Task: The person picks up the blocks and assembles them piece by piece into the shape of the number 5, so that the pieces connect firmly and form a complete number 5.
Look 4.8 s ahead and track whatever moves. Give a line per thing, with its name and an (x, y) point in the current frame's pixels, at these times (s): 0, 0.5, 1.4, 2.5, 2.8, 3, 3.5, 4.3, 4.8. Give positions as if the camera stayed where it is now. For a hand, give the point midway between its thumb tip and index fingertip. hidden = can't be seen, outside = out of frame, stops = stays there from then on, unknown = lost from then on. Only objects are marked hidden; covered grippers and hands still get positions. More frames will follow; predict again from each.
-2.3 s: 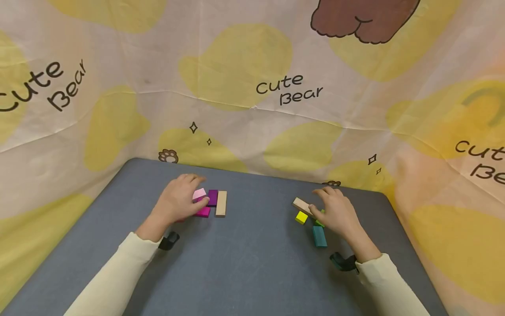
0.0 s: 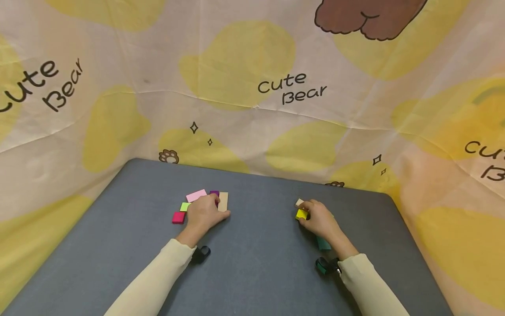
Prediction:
long natural wood block: (223, 202) (226, 202) (241, 201) (254, 197) stops
small yellow block: (301, 214) (286, 205) (271, 199) stops
left hand: (220, 209) (220, 209) (233, 204) (246, 197) (247, 197) (247, 197) (248, 197) (229, 201) (218, 200)
right hand: (297, 216) (281, 205) (267, 199) stops

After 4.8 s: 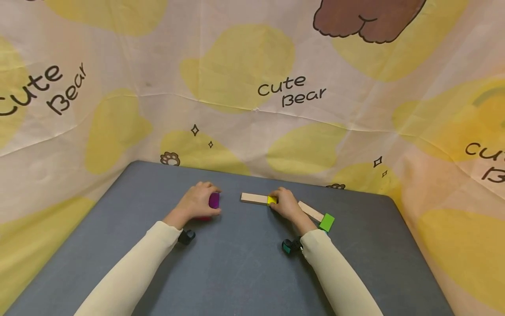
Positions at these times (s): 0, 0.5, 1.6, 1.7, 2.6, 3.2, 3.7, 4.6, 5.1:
purple block: (214, 200) (214, 200) (231, 199) (233, 199) stops
left hand: (218, 202) (216, 201) (233, 201) (235, 201) (239, 200) (237, 201) (224, 209) (205, 217) (205, 217)

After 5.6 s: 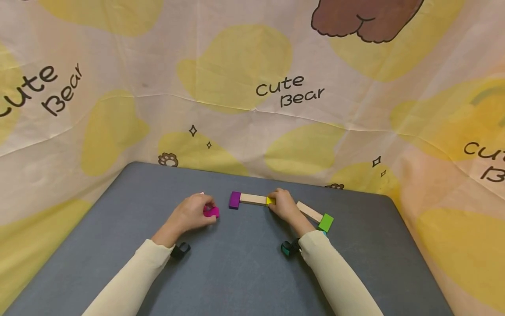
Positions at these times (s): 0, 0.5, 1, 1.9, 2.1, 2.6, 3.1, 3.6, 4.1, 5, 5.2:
magenta rectangular block: (211, 212) (221, 211) (226, 212) (225, 220) (226, 220) (225, 221) (229, 218) stops
left hand: (211, 214) (221, 212) (227, 212) (226, 213) (223, 217) (221, 221) (225, 220) stops
right hand: (265, 201) (265, 201) (265, 201) (265, 201) (265, 201) (265, 202) (265, 202) (265, 202) (266, 201) (293, 204) (298, 207)

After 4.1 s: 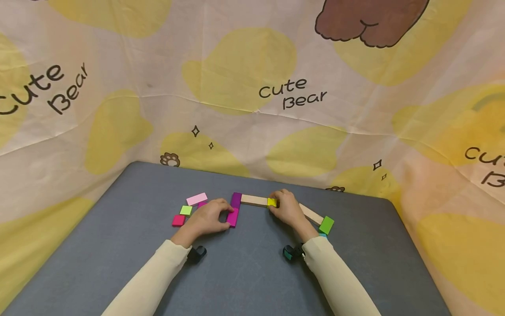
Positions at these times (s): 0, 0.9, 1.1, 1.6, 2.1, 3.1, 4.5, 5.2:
long natural wood block: (312, 214) (312, 214) (304, 210) (305, 211) (304, 211) (281, 214) (246, 227) (245, 227)
right hand: (267, 202) (294, 206) (299, 209) (302, 213) (303, 213) (280, 216) (245, 228) (243, 228)

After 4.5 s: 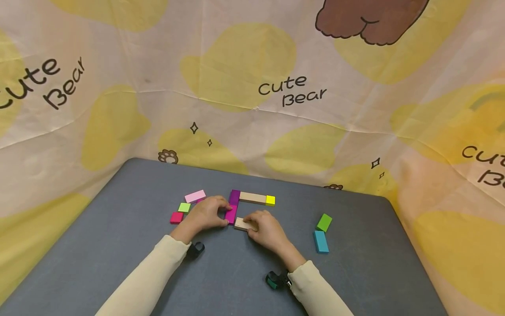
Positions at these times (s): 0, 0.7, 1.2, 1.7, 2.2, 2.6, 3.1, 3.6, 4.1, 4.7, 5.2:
blue rectangular block: (321, 241) (321, 241) (321, 241) (321, 241) (321, 241) (321, 241) (321, 241) (321, 241) (320, 240) (317, 240) (301, 238)
right hand: (243, 226) (242, 226) (240, 224) (249, 221) (267, 227) (282, 229) (298, 235) (309, 239) (313, 241) (311, 241) (294, 237)

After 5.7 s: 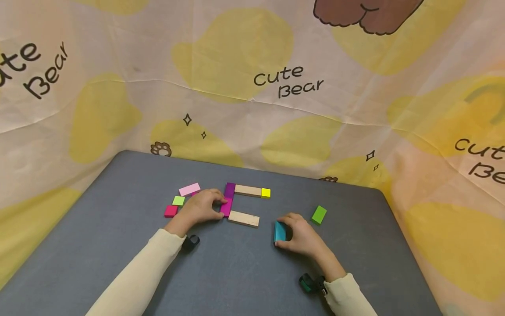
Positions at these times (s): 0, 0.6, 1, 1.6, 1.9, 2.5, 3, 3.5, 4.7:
blue rectangular block: (280, 233) (268, 233) (262, 233) stops
right hand: (273, 232) (261, 233) (255, 232) (254, 230) (254, 229) (269, 218) (293, 209) (308, 211) (309, 215)

